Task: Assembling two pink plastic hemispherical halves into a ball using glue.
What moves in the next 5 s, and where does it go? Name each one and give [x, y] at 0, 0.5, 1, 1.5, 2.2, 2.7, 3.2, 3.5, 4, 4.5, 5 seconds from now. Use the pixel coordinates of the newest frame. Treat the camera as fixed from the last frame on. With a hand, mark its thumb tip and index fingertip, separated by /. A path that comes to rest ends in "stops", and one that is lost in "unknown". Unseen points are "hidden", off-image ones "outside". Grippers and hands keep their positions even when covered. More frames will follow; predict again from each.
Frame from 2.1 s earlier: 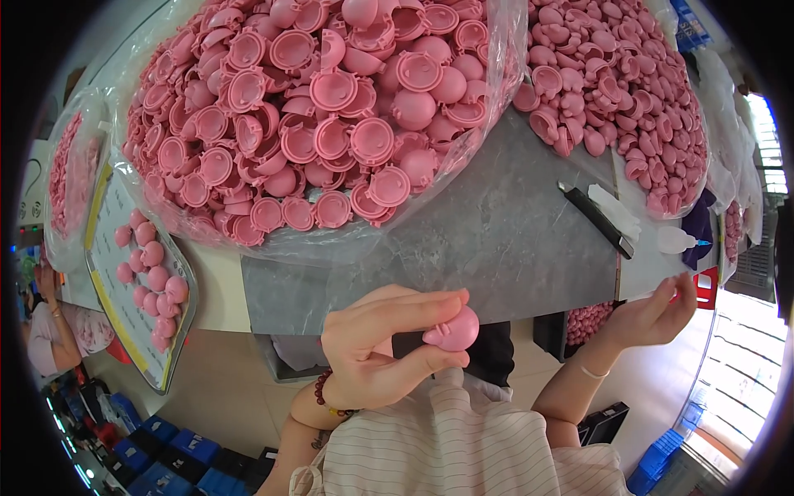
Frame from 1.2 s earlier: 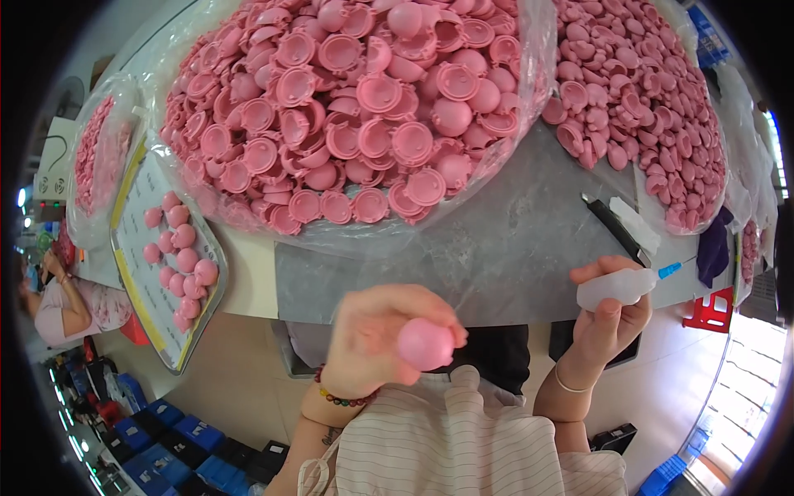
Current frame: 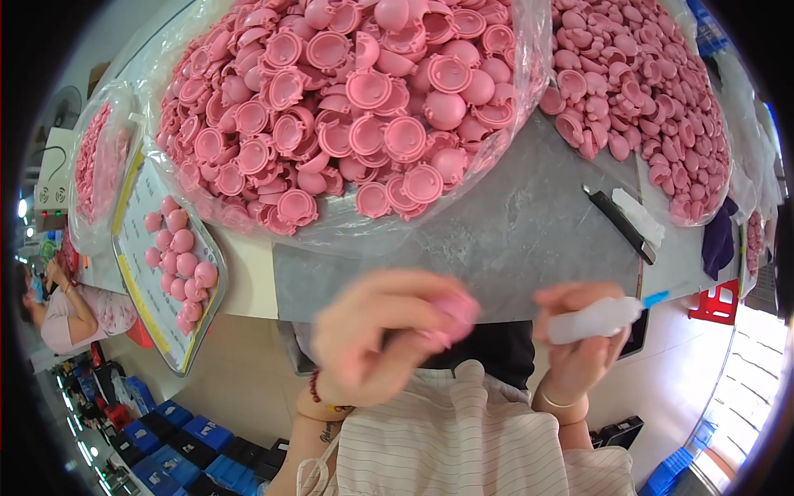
white glue bottle with blue nozzle: [598, 320] [563, 337] [617, 368] [573, 384] [592, 374] [630, 380] [695, 245] stops
pink plastic half shell: [452, 317] [495, 328] [493, 329] [493, 326] [494, 332] [486, 325] [469, 335] [479, 337] [479, 344] [495, 344] [483, 337]
small pink plastic half shell: hidden hidden hidden hidden hidden hidden hidden hidden [621, 146] [507, 342] [487, 341]
left hand: [431, 319]/[443, 316] [478, 337]/[494, 307] [481, 358]/[485, 285] [481, 355]/[485, 292] [481, 366]/[490, 302] [479, 353]/[477, 304] [450, 353]/[460, 298] [464, 372]/[470, 317] [472, 379]/[459, 310] [487, 371]/[485, 322] [491, 379]/[483, 307]
right hand: [603, 344]/[573, 296] [572, 363]/[529, 309] [621, 429]/[628, 351] [570, 457]/[566, 348] [594, 447]/[593, 336] [638, 440]/[660, 357] [693, 246]/[711, 247] [697, 233]/[716, 227] [627, 156]/[636, 138] [497, 350]/[519, 320] [609, 316]/[619, 305]

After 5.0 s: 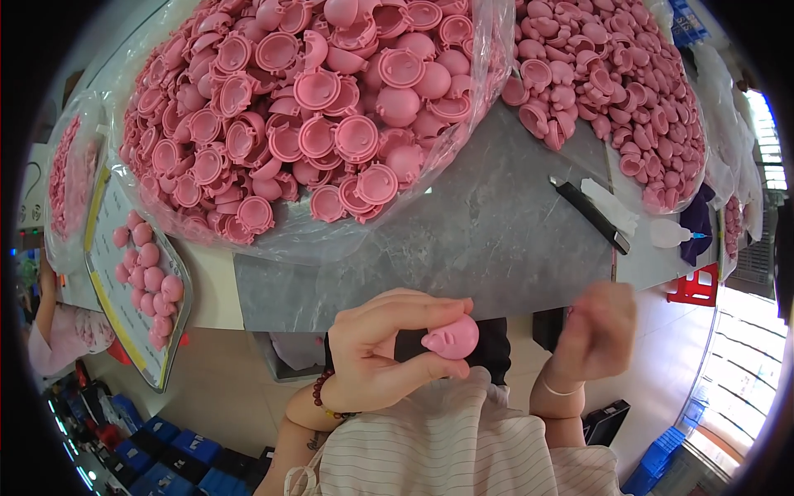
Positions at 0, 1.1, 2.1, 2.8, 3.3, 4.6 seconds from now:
white glue bottle with blue nozzle: [670, 233] [565, 272] [589, 289] [584, 339] [543, 392] [567, 376]
pink plastic half shell: [452, 335] [347, 358] hidden hidden hidden hidden
small pink plastic half shell: [457, 339] [355, 360] hidden hidden hidden hidden
pink plastic half shell: [254, 215] [254, 215] [261, 241] [452, 334] [456, 330] [445, 323]
left hand: [463, 376]/[451, 304] [359, 407]/[356, 330] [295, 248]/[275, 233] [443, 387]/[433, 307] [445, 364]/[435, 296] [439, 347]/[435, 307]
right hand: [582, 309]/[592, 299] [557, 284]/[553, 241] [590, 310]/[566, 259] [581, 356]/[589, 281] [525, 463]/[530, 359] [582, 440]/[574, 346]

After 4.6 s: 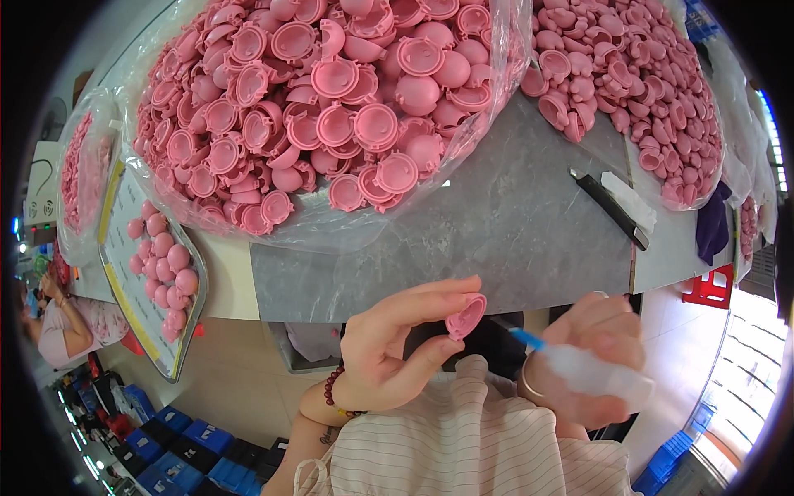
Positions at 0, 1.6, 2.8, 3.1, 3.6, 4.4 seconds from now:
white glue bottle with blue nozzle: [592, 373] [693, 226] stops
pink plastic half shell: [466, 316] [448, 348] [472, 332] [480, 331] [482, 318] [473, 335]
small pink plastic half shell: hidden [628, 131] [487, 330] [493, 328] [489, 320] [479, 338]
left hand: [459, 341]/[456, 299] [438, 374]/[425, 298] [463, 355]/[460, 304] [467, 352]/[471, 303] [484, 364]/[489, 287] [484, 369]/[480, 311]
right hand: [600, 440]/[597, 342] [635, 143]/[630, 122] [480, 353]/[495, 308] [489, 345]/[502, 305] [485, 341]/[515, 329] [693, 230]/[711, 228]

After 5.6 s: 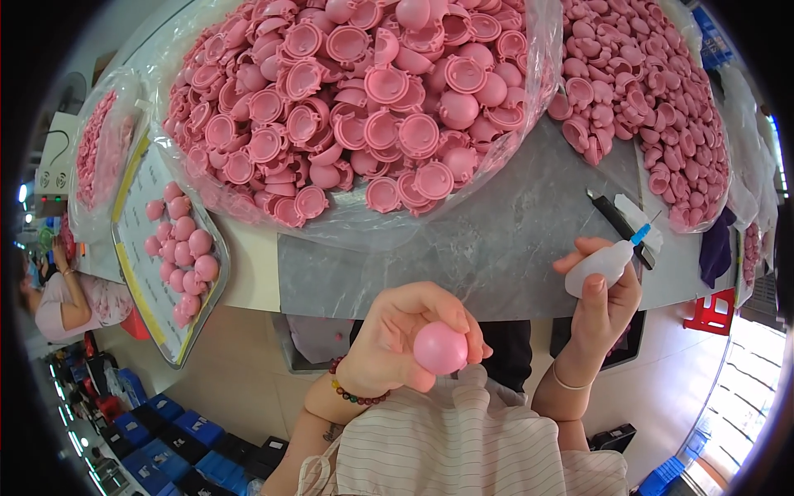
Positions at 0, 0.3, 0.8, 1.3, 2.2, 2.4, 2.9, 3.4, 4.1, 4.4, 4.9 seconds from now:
white glue bottle with blue nozzle: [602, 267] [597, 268] [607, 278] [604, 275] [607, 355] [569, 400] [574, 396] [577, 383] [674, 303] [694, 262] [693, 255]
pink plastic half shell: [440, 348] [411, 350] [196, 270] hidden hidden hidden hidden hidden hidden hidden hidden
small pink plastic half shell: [444, 351] [415, 353] [197, 272] hidden hidden hidden hidden hidden hidden hidden hidden
pink plastic half shell: [310, 202] [310, 202] [310, 202] [312, 200] [493, 329] [490, 328] [491, 328] [491, 331] [487, 339] [476, 339] [479, 339]
left hand: [428, 393]/[448, 324] [382, 391]/[430, 335] [211, 255]/[201, 234] [326, 212]/[314, 202] [480, 360]/[472, 295] [483, 361]/[472, 293] [482, 362]/[473, 296] [482, 366]/[476, 305] [471, 361]/[469, 304] [456, 355]/[468, 297] [475, 380]/[465, 318]
right hand: [600, 278]/[584, 243] [595, 280]/[580, 243] [606, 291]/[587, 251] [602, 291]/[585, 251] [592, 412]/[611, 333] [549, 464]/[568, 371] [550, 454]/[566, 362] [559, 447]/[574, 355] [681, 326]/[695, 285] [693, 262]/[709, 261] [622, 162]/[623, 134]

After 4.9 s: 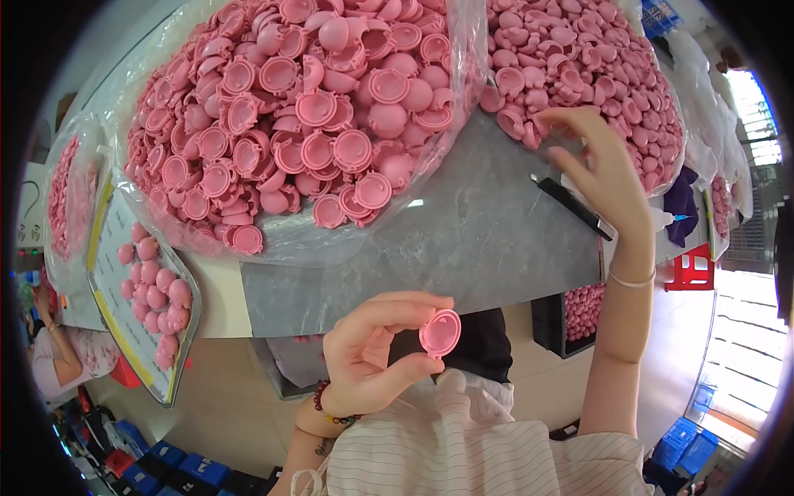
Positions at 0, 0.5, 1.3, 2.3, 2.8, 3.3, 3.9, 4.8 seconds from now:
white glue bottle with blue nozzle: [659, 219] [659, 219] [659, 219] [659, 219] [647, 251] [569, 245] [568, 244] [537, 309]
pink plastic half shell: [440, 332] [432, 322] [453, 320] [444, 321] [418, 327] [215, 284] hidden hidden
small pink plastic half shell: hidden [555, 133] [465, 314] [449, 324] [422, 329] [218, 286] hidden hidden
pink plastic half shell: [247, 241] [247, 241] [247, 241] [247, 241] [247, 241] [247, 241] [249, 235] [463, 304]
left hand: [444, 372]/[424, 314] [432, 352]/[420, 302] [449, 339]/[441, 297] [463, 367]/[443, 308] [423, 377]/[421, 296] [236, 288]/[204, 270] [251, 238]/[232, 231] [465, 343]/[461, 274]
right hand: [565, 143]/[563, 115] [563, 134]/[570, 124] [464, 334]/[469, 300] [671, 228]/[689, 228] [650, 241]/[645, 213] [575, 243]/[553, 214] [573, 246]/[553, 216] [555, 335]/[514, 256]

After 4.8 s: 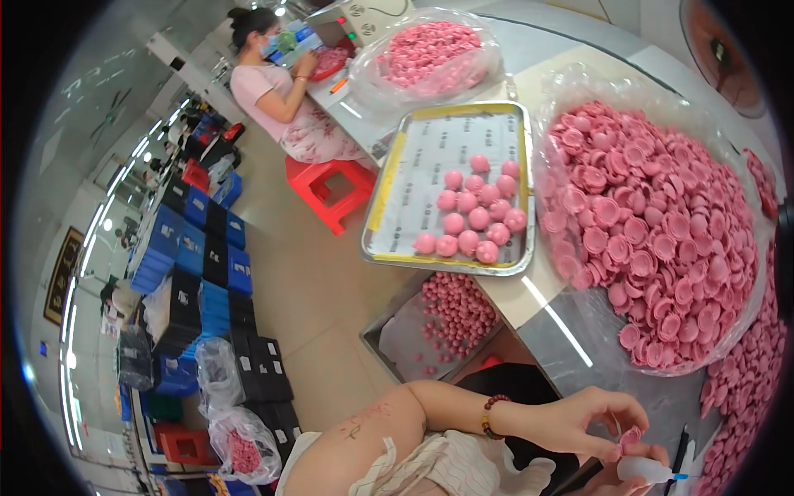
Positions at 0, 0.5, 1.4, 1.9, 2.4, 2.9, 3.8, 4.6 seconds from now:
white glue bottle with blue nozzle: [646, 471] [646, 457] [642, 449] [666, 454] [665, 455] [663, 454] hidden [666, 445]
pink plastic half shell: [630, 440] [627, 424] [620, 420] [621, 401] [624, 387] [628, 378] stops
left hand: [616, 456]/[643, 427] [608, 444]/[636, 411] [602, 439]/[629, 407] [609, 414]/[630, 390] [612, 405]/[631, 379] [616, 395]/[636, 368] stops
right hand: [650, 483]/[658, 442] [652, 468]/[658, 425] [649, 458]/[656, 418] [678, 454]/[680, 428] [675, 445]/[673, 430] [674, 444]/[677, 423] [672, 444]/[666, 436] [669, 444]/[662, 432]

